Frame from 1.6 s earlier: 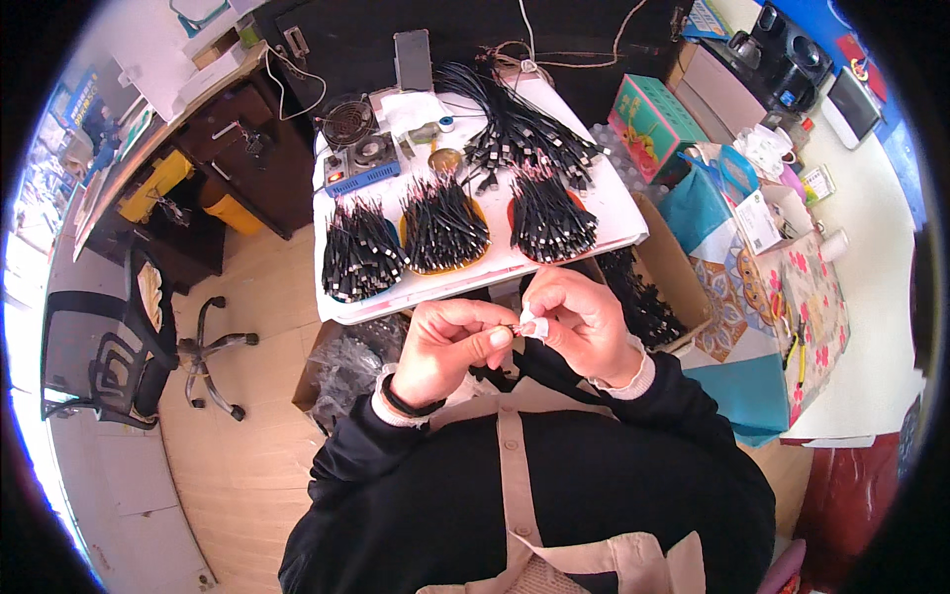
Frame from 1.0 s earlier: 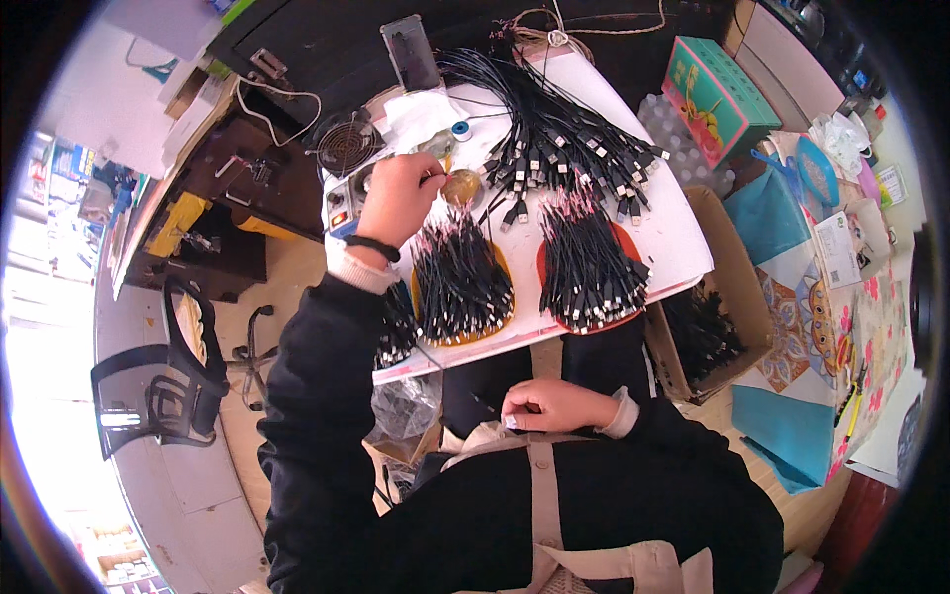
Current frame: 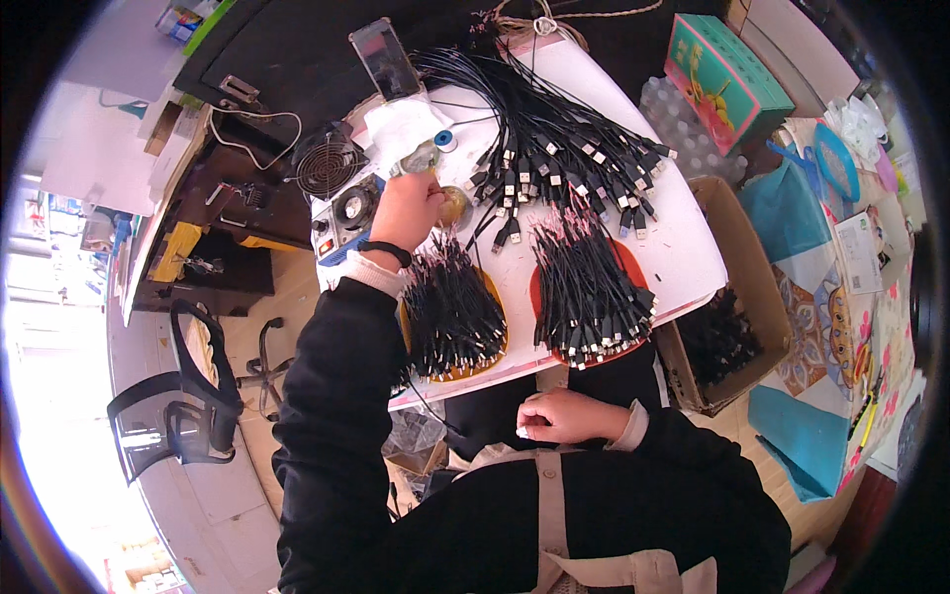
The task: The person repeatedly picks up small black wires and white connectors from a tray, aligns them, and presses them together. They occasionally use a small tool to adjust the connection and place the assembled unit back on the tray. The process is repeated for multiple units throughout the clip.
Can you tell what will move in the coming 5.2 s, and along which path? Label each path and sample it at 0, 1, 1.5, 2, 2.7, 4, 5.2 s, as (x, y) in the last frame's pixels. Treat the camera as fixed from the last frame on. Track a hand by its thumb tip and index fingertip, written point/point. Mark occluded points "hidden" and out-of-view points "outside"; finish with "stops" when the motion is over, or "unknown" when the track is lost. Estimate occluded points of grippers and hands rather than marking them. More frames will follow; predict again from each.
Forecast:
black cable bundle: (419, 398) (431, 379) (407, 406) (800, 370) hidden hidden hidden
black cable bundle: hidden hidden hidden hidden hidden (395, 391) (448, 448)
left hand: (439, 196)/(435, 194) (352, 211)/(346, 209) (341, 249)/(344, 251) (485, 449)/(481, 362) (344, 355)/(343, 352) (382, 371)/(393, 374) (426, 427)/(448, 424)
right hand: (525, 435)/(527, 428) (528, 432)/(534, 424) (528, 431)/(532, 423) (713, 426)/(722, 399) (719, 238)/(718, 236) (481, 287)/(496, 281) (491, 456)/(507, 447)

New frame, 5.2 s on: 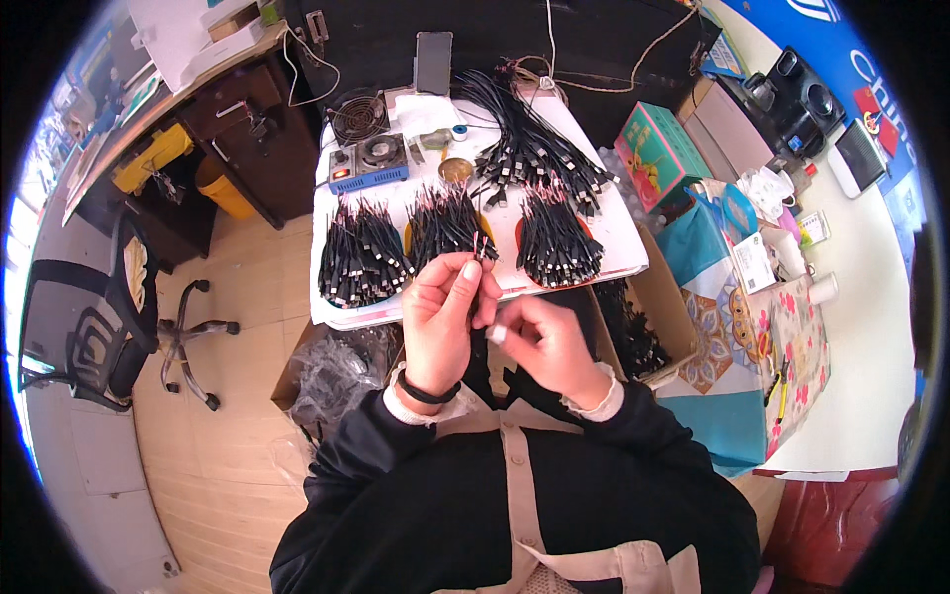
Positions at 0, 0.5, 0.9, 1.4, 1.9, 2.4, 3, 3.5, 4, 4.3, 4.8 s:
black cable bundle: (478, 290) (501, 293) (506, 296) (510, 298) (514, 287) (497, 273) (501, 279) (501, 281) (531, 255) (534, 270) (536, 282)
left hand: (467, 265)/(486, 263) (496, 289)/(505, 285) (492, 300)/(512, 307) (498, 307)/(511, 302) (515, 303)/(518, 285) (494, 280)/(502, 276) (497, 281)/(505, 281) (497, 284)/(505, 285) (526, 252)/(533, 245) (522, 273)/(533, 271) (525, 280)/(535, 278)
right hand: (497, 325)/(509, 320) (521, 281)/(524, 280) (523, 286)/(515, 281) (528, 288)/(517, 283) (526, 274)/(509, 269) (606, 222)/(605, 214) (564, 213)/(570, 215) (564, 200)/(569, 200) (539, 253)/(547, 248) (551, 276)/(551, 266) (550, 277)/(547, 271)

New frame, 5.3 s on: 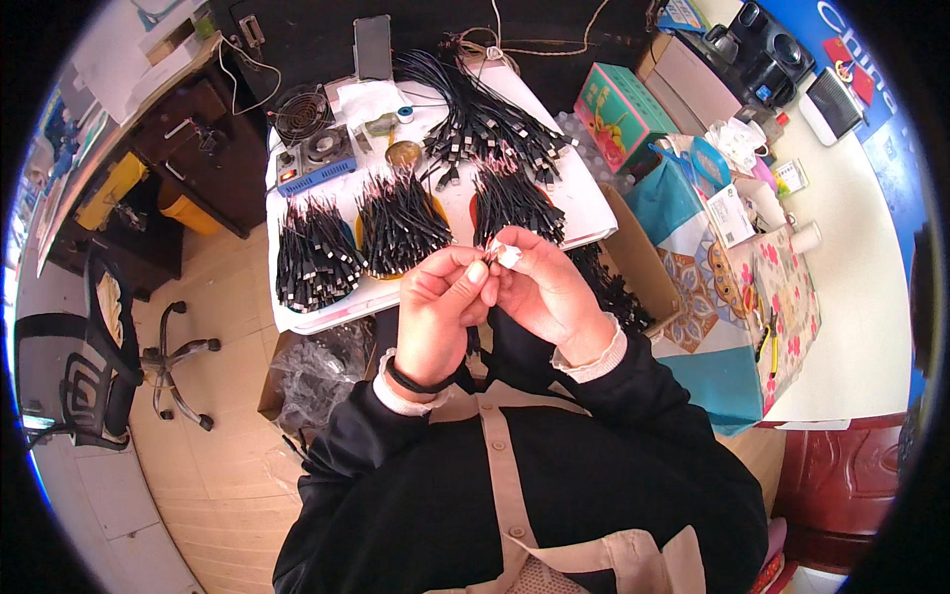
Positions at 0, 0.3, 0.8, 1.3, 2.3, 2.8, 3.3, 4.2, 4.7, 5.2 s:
black cable bundle: (488, 263) (498, 274) (467, 257) (451, 232) (412, 432) (462, 339) (416, 319) (483, 294) (482, 308) (493, 323)
left hand: (478, 265)/(489, 262) (492, 283)/(505, 290) (463, 260)/(475, 268) (440, 192)/(454, 192) (371, 390)/(391, 389) (456, 332)/(469, 344) (402, 292)/(424, 281) (471, 295)/(479, 287) (468, 311)/(480, 322) (483, 328)/(500, 330)
right hand: (509, 246)/(496, 244) (508, 259)/(494, 257) (521, 119)/(533, 115) (519, 170)/(528, 169) (476, 375)/(474, 370) (387, 507)/(388, 491) (471, 320)/(466, 308) (505, 291)/(506, 284) (506, 301)/(503, 293) (510, 299)/(497, 297)

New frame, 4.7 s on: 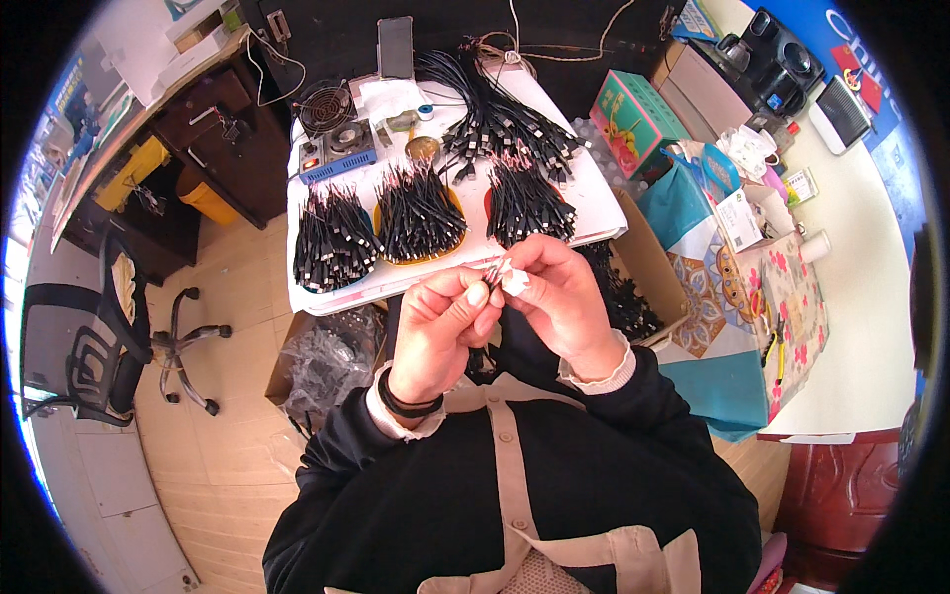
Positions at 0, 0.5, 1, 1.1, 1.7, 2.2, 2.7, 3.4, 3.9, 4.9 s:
black cable bundle: (491, 285) (501, 301) (502, 305) (501, 305) (490, 305) (498, 316) (494, 312) (497, 333) (472, 328) (484, 324)
left hand: (478, 287)/(489, 299) (492, 305)/(508, 309) (493, 305)/(510, 305) (491, 307)/(506, 308) (484, 307)/(495, 314) (493, 321)/(498, 324) (488, 319)/(494, 309) (489, 334)/(499, 337) (461, 325)/(472, 324) (479, 319)/(486, 317)
right hand: (514, 279)/(512, 271) (519, 278)/(507, 276) (513, 285)/(500, 276) (506, 287)/(499, 275) (549, 243)/(551, 262) (522, 316)/(523, 298) (529, 318)/(529, 291) (516, 336)/(502, 309) (540, 289)/(535, 274) (505, 316)/(510, 304)

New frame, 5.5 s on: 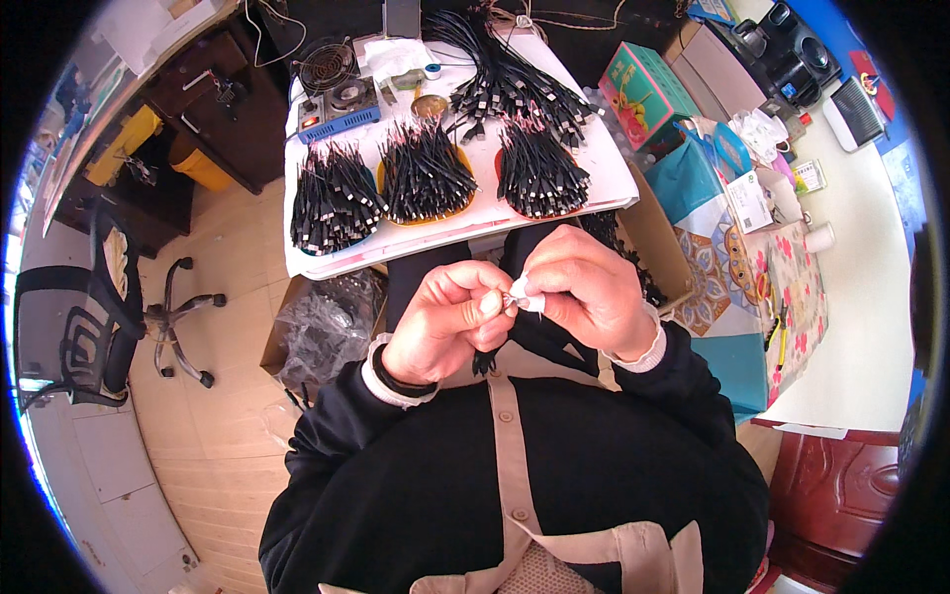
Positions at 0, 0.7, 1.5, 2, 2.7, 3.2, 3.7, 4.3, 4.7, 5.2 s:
black cable bundle: (499, 312) (508, 301) (390, 233) (380, 266) (379, 246) (378, 264) (377, 268) (397, 173) (733, 176) (643, 193)
left hand: (488, 298)/(506, 295) (499, 298)/(516, 289) (421, 88)/(416, 87) (422, 109)/(417, 107) (370, 87)/(358, 86) (331, 103)/(325, 101) (334, 106)/(328, 104) (377, 94)/(396, 99) (506, 152)/(506, 115) (425, 240)/(430, 225)
right hand: (527, 305)/(526, 285) (522, 296)/(529, 284) (470, 307)/(466, 309) (475, 297)/(469, 299) (474, 301)/(470, 302) (472, 307)/(471, 309) (470, 309)/(472, 310) (479, 267)/(470, 249) (703, 203)/(696, 197) (640, 205)/(638, 218)

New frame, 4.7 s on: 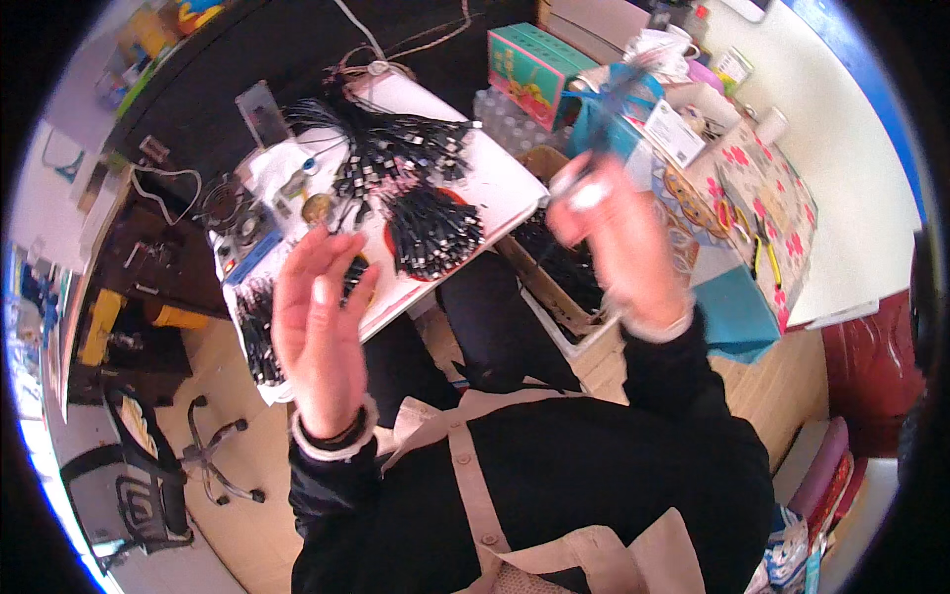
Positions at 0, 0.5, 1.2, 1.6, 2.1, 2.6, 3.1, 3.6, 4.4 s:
black cable bundle: (597, 148) (564, 177) hidden hidden hidden hidden hidden hidden hidden
black cable bundle: hidden hidden hidden (245, 319) (274, 357) (288, 351) (302, 331) (329, 324) (336, 350)
left hand: (321, 287)/(321, 239) (339, 351)/(340, 335) (259, 304)/(252, 312) (242, 307)/(238, 316) (259, 342)/(265, 336) (273, 334)/(282, 330) (289, 318)/(292, 306) (323, 322)/(325, 309) (326, 348)/(340, 348)
right hand: (570, 203)/(562, 197) (565, 191)/(569, 204) (597, 219)/(591, 221) (524, 223)/(515, 214) (322, 272)/(329, 257) (318, 251)/(329, 245) (332, 332)/(337, 321) (336, 309)/(337, 296) (336, 332)/(336, 327)

